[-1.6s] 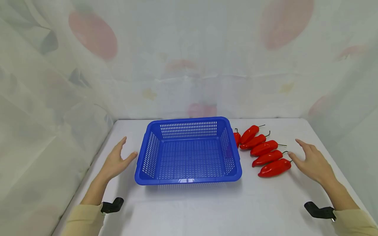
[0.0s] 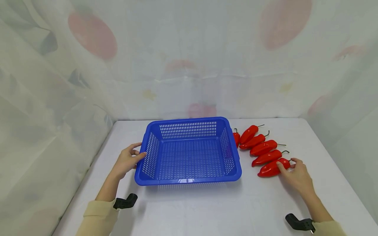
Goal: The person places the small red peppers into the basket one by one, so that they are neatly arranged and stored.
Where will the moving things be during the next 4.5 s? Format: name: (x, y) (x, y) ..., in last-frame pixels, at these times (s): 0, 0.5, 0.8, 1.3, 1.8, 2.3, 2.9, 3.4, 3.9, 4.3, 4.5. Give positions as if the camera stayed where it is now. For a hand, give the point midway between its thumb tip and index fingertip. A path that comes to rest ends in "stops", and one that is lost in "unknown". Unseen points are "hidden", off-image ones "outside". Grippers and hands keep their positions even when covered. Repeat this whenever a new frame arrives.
small red pepper: (274, 168) (274, 168) (275, 168) (279, 167) (283, 169) (284, 169) (284, 169) (284, 171) (287, 170) (289, 165) (287, 162)
right hand: (283, 164) (281, 164) (280, 163) (282, 161) (284, 160) (285, 158) (285, 161) (283, 161) (286, 160) (287, 154) (285, 151)

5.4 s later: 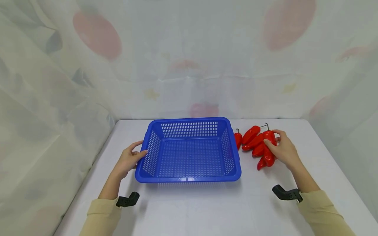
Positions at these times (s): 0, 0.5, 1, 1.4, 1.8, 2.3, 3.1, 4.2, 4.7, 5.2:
small red pepper: (269, 148) (254, 142) (238, 138) (224, 138) (213, 139) (198, 142) (182, 147) (168, 156) (164, 160) (163, 162)
right hand: (267, 136) (251, 130) (235, 125) (220, 126) (208, 127) (194, 131) (178, 137) (164, 146) (160, 150) (159, 153)

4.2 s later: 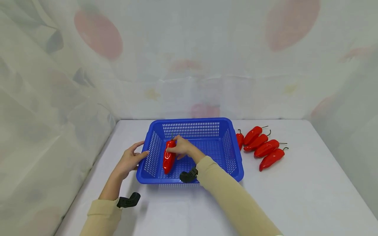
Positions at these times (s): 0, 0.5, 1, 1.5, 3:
small red pepper: (169, 157) (165, 160) (165, 163) stops
right hand: (165, 146) (161, 150) (161, 153) (161, 155) (162, 146)

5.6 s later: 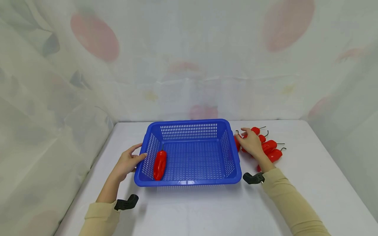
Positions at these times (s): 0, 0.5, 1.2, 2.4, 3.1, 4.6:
small red pepper: (237, 143) (237, 140) (236, 139) (238, 140) (241, 137) (225, 130)
right hand: (236, 132) (234, 136) (233, 138) (236, 131) (239, 126) (220, 119)

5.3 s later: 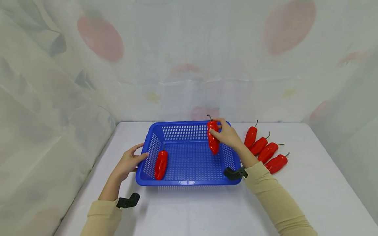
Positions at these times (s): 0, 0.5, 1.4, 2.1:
small red pepper: (213, 137) (205, 140) (190, 145) (181, 150)
right hand: (209, 126) (200, 129) (185, 135) (175, 141)

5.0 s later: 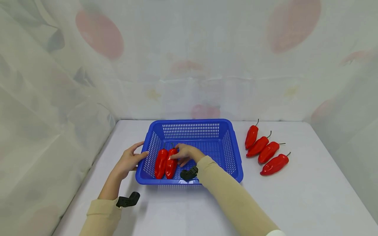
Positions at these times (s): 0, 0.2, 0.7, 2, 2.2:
right hand: (168, 154) (168, 154) (168, 153) (171, 143) (172, 141)

